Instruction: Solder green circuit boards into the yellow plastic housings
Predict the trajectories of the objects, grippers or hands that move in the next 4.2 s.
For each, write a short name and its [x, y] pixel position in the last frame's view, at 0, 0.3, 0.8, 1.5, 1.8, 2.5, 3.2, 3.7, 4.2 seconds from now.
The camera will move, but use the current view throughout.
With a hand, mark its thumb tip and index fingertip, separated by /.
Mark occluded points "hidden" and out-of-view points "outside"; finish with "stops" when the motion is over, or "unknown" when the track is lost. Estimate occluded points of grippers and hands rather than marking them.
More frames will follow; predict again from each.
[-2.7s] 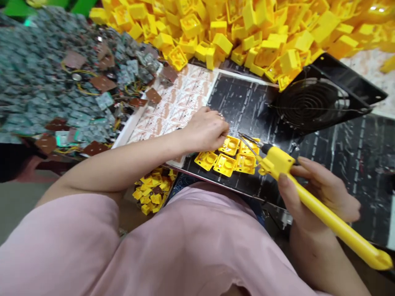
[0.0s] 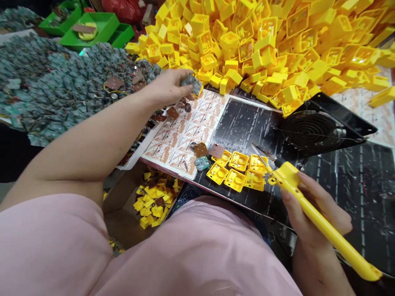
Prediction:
yellow soldering gun: [307, 206] [312, 210] [306, 220] [348, 240] [354, 232] [299, 240] [302, 247] [318, 253] hidden
green circuit board with wired brown plate: [191, 83] [195, 84] [224, 161] [217, 164] hidden hidden hidden hidden hidden
left hand: [202, 82]/[194, 79] [210, 81]/[199, 78] [211, 166]/[220, 172] [223, 157]/[220, 159] [223, 167]/[218, 169] [230, 167]/[224, 171] [230, 168]/[224, 170] [234, 168]/[225, 172] [231, 169]/[225, 173]
right hand: [276, 187]/[303, 175] [283, 190]/[311, 177] [279, 202]/[295, 188] [329, 220]/[342, 202] [369, 223]/[337, 202] [274, 219]/[283, 225] [273, 222]/[282, 229] [298, 241]/[289, 231] unknown

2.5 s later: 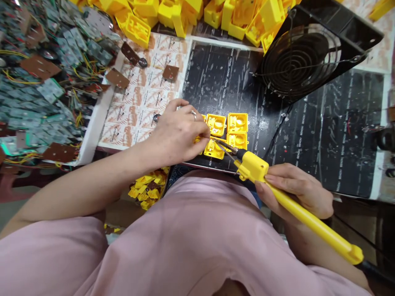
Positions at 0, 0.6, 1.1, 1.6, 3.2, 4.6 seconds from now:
yellow soldering gun: [278, 193] [281, 198] [296, 202] hidden [318, 177] [272, 115]
left hand: [203, 134]/[199, 140] [205, 137]/[201, 141] [210, 135]/[202, 142] [206, 137]/[202, 143] [203, 148]/[198, 150] [216, 80]/[216, 80]
right hand: [254, 178]/[262, 183] [254, 181]/[262, 186] [277, 195]/[269, 187] unknown

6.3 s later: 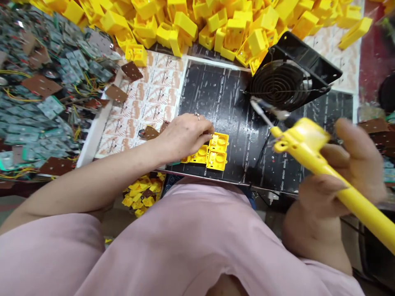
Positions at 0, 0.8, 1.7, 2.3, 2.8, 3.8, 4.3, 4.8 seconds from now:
yellow soldering gun: [259, 148] [268, 183] [271, 185] [295, 184] [288, 182] [295, 179] hidden hidden
left hand: [207, 133]/[207, 136] [210, 132]/[204, 135] [211, 131]/[205, 135] [212, 131]/[207, 134] [207, 132]/[210, 134] [209, 134]/[209, 133] [198, 129]/[205, 125] [202, 129]/[199, 133]

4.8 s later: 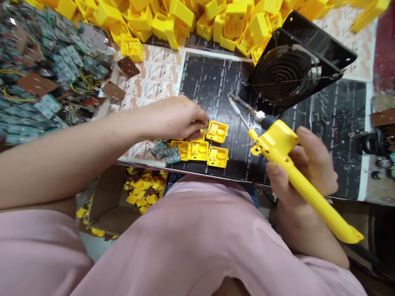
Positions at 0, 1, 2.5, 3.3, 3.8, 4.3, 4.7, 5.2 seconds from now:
yellow soldering gun: hidden [304, 175] [300, 172] [309, 184] [294, 198] [293, 210] [282, 215] [283, 216]
left hand: [201, 125]/[199, 129] [207, 127]/[204, 134] [140, 36]/[124, 36] [201, 144]/[195, 147] [207, 150]/[202, 154] [209, 153]/[203, 158] stops

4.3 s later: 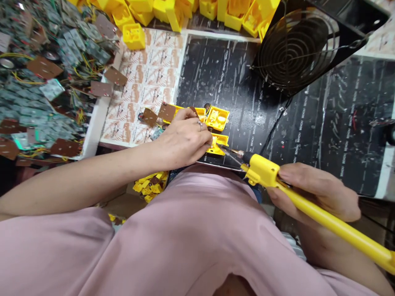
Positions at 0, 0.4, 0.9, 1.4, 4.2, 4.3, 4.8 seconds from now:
yellow soldering gun: [293, 197] [280, 202] [281, 204] [297, 193] [321, 185] [320, 185] [303, 188]
batch of yellow housings: [211, 130] [211, 130] [211, 130] [211, 130] [211, 130] [203, 130] [159, 144]
left hand: [208, 139]/[202, 146] [206, 141]/[199, 147] [209, 141]/[200, 147] [210, 142]/[204, 144] [189, 152]/[201, 109] [189, 151]/[202, 111] [138, 163]/[147, 135]
right hand: [265, 181]/[279, 176] [250, 186]/[261, 191] [250, 193]/[261, 197] [267, 180]/[273, 174] [289, 163]/[312, 151] [289, 163]/[313, 151] [276, 162]/[297, 152]

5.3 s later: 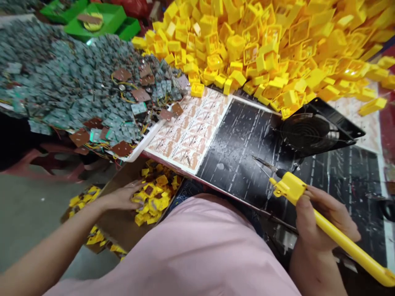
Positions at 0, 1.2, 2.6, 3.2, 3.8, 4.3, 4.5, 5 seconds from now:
yellow soldering gun: [315, 215] [328, 203] hidden [245, 151] [266, 173] [275, 138] [276, 136] [274, 149]
yellow plastic housing: hidden hidden [227, 149] [215, 162] [226, 169] stops
yellow plastic housing: hidden hidden [235, 134] [233, 152] [248, 171] [243, 173] stops
yellow plastic housing: hidden hidden [243, 134] [243, 134] [243, 134] [230, 145] [227, 148] [228, 156]
yellow plastic housing: hidden hidden hidden [253, 132] [253, 132] [253, 132] [253, 132] [250, 154]
right hand: [291, 192]/[306, 188] [313, 193]/[331, 191] unknown

